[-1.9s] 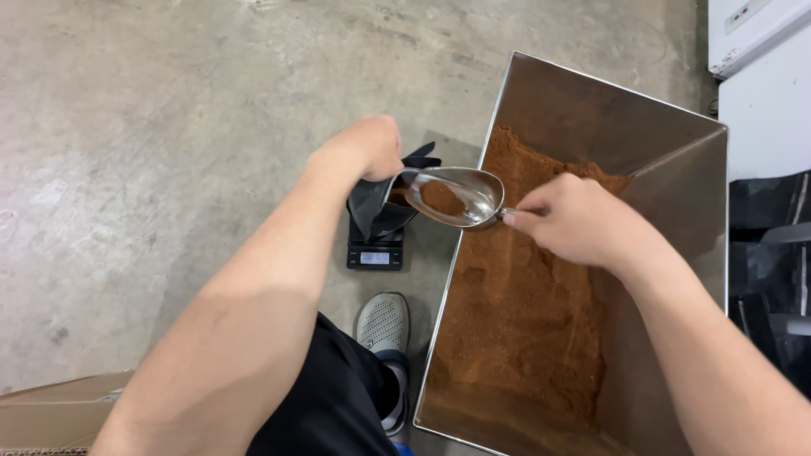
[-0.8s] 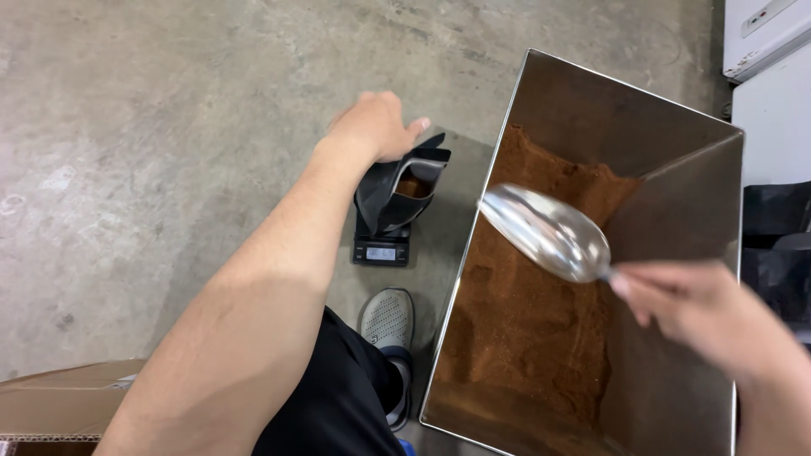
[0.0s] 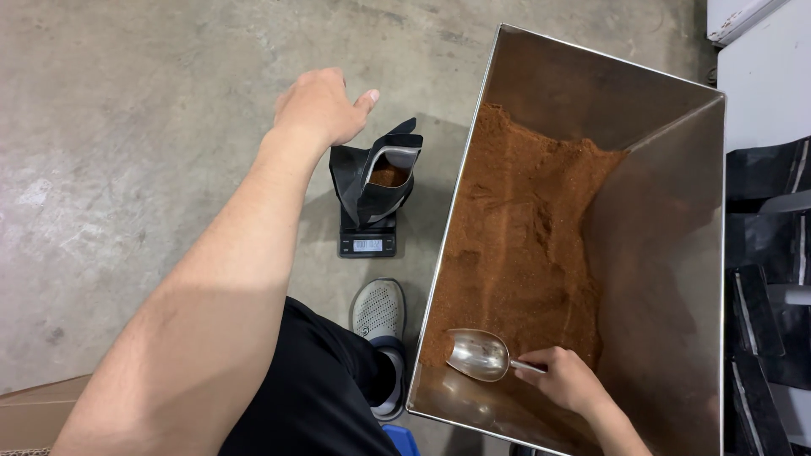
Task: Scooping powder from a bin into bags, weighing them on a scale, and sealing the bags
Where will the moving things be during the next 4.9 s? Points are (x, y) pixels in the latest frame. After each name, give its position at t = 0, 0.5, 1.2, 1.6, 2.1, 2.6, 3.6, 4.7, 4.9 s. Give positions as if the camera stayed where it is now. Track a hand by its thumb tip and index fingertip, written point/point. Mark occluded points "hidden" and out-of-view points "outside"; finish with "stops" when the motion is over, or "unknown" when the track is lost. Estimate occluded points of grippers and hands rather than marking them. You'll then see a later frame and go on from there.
metal scoop: (480, 355) (485, 354) (464, 356) (476, 356) (481, 242) (395, 187) (415, 199) (484, 354) (481, 350)
left hand: (371, 93)/(339, 99) (373, 104)/(341, 114) (375, 123)/(349, 121) (376, 128)/(353, 133) (375, 149)/(373, 158) (382, 159)/(382, 165) (391, 142)/(375, 155) (388, 129)/(350, 125) (398, 156)/(336, 168)
right hand: (515, 374)/(517, 365) (536, 377)/(522, 364) (510, 375)/(502, 364) (531, 378)/(515, 363) (545, 283)/(529, 271) (479, 205)/(477, 213) (503, 229)/(498, 219) (521, 374)/(524, 361) (511, 379)/(514, 355)

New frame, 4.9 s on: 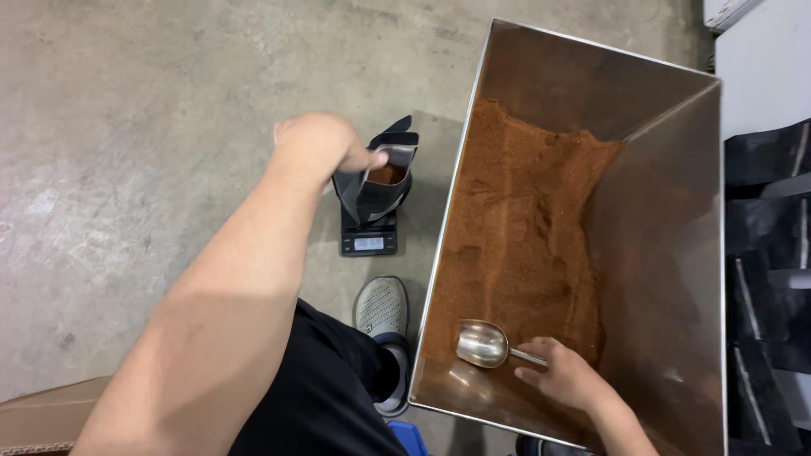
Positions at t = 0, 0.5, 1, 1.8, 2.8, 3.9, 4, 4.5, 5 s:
metal scoop: (483, 345) (515, 371) stops
black zip pouch: (376, 180) (385, 167) (511, 176) (523, 239) (507, 230) (498, 247) stops
left hand: (395, 156)/(335, 169) (373, 123)/(361, 136) (483, 13)/(432, 100) (561, 218)/(532, 208) (457, 247)/(430, 270) (514, 202)/(503, 207) (502, 188)/(485, 213) (470, 170)/(473, 195) (485, 180)/(488, 182)
right hand: (516, 374)/(519, 350) (521, 335)/(522, 326) (594, 90)/(601, 59) (623, 200)/(610, 194) (543, 230)/(549, 269) (541, 200)/(530, 211) (554, 190)/(534, 188) (575, 177)/(563, 158) (544, 178)/(530, 162)

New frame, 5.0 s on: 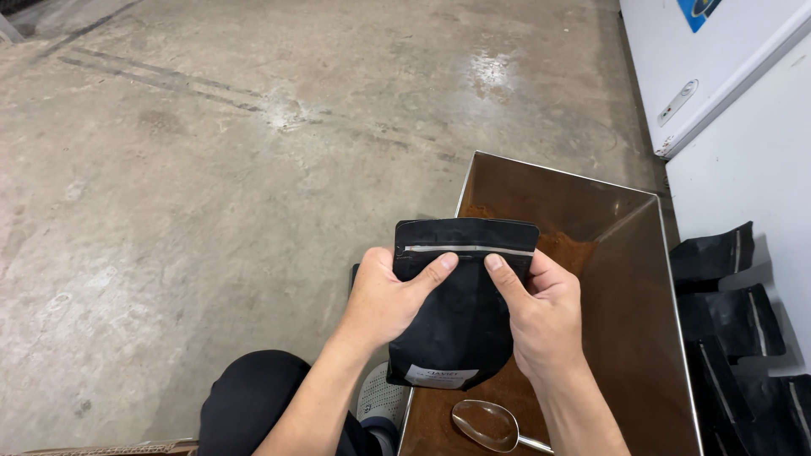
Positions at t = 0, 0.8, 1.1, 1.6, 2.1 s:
left hand: (450, 260)/(453, 262) (457, 255)/(461, 250) (459, 254)/(463, 262) (444, 279)/(416, 307) (428, 258)/(427, 271)
right hand: (489, 260)/(481, 249) (492, 258)/(487, 255) (521, 266)/(505, 270) (486, 278)/(480, 303) (467, 265)/(490, 234)

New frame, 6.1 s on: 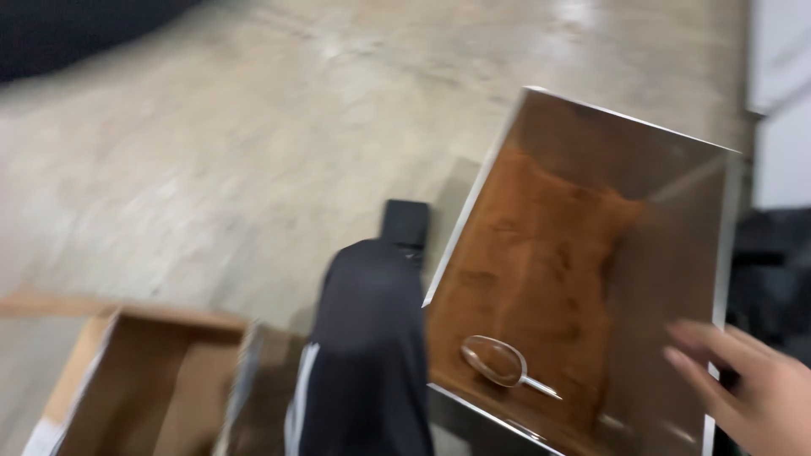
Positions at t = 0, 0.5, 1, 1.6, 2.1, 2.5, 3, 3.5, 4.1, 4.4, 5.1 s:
metal scoop: (497, 362) (497, 362) (497, 362) (497, 362) (497, 362) (497, 362) (497, 362) (476, 362) (481, 346) (502, 316) (493, 324)
black zip pouch: hidden (647, 283) (591, 244) (605, 252) (607, 257) (613, 242) (611, 154) (571, 52) (577, 63) (580, 68) (589, 122)
right hand: (672, 359)/(672, 332) (650, 305)/(682, 269) (619, 298)/(633, 266) (607, 301)/(604, 294) (617, 297)/(605, 273) (594, 294)/(615, 251) (562, 330)/(568, 318) (516, 386)/(516, 380) (529, 356)/(513, 347) (548, 333)/(543, 327) (507, 351)/(510, 351)

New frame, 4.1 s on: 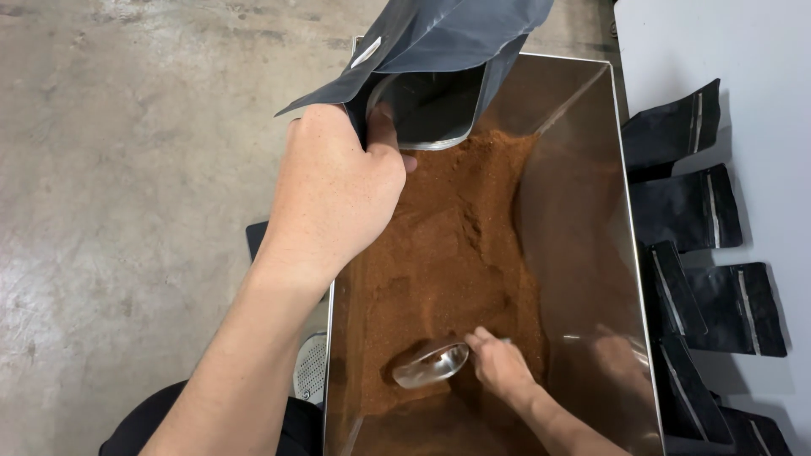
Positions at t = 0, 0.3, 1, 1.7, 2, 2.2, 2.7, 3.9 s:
metal scoop: (433, 365) (443, 325) (437, 335) (467, 403) (537, 406) (538, 386) (526, 368) (433, 418)
black zip pouch: (433, 61) (441, 72) (476, 135) (462, 228) (455, 252) (462, 256) (460, 259) (460, 271)
left hand: (382, 125)/(407, 139) (364, 173)/(374, 169) (404, 209)/(414, 228) (430, 279)/(441, 281) (439, 306)/(449, 304) (459, 315)/(463, 315) (476, 324)/(470, 332) (441, 315)/(438, 325)
right hand: (483, 354)/(466, 348) (494, 324)/(488, 317) (461, 358)/(464, 354) (506, 422)/(522, 440) (564, 426)/(569, 455) (562, 396)/(564, 421) (555, 332)/(568, 333) (469, 408)/(469, 402)

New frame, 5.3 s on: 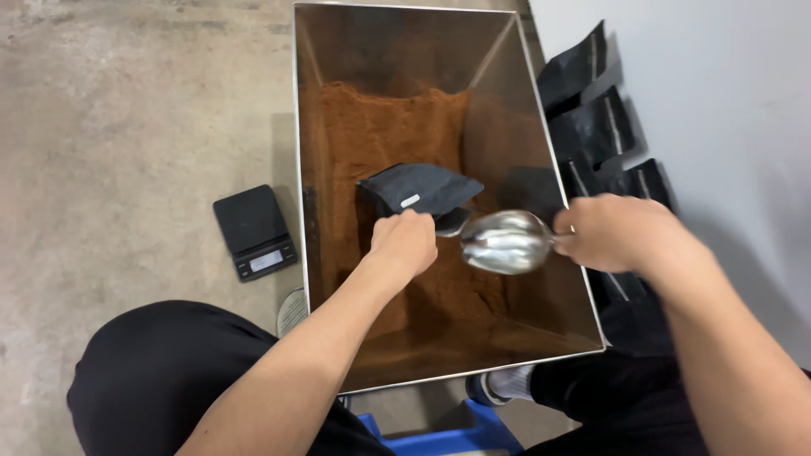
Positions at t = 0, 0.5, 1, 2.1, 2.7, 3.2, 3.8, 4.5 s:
metal scoop: (509, 242) (416, 255) (430, 265) (503, 251) (502, 238) (485, 267) (404, 314) (502, 250)
left hand: (414, 240)/(416, 254) (400, 215)/(401, 226) (399, 212)/(402, 223) (413, 248)/(423, 260) (433, 254)/(431, 269) (422, 230)/(422, 247) (417, 230)/(419, 243) (419, 249)/(426, 261)
right hand: (564, 245)/(565, 249) (441, 276)/(441, 280) (452, 269)/(457, 272) (551, 278)/(549, 277) (553, 243)/(556, 254) (508, 280)/(510, 285) (438, 315)/(436, 311) (548, 281)/(538, 268)

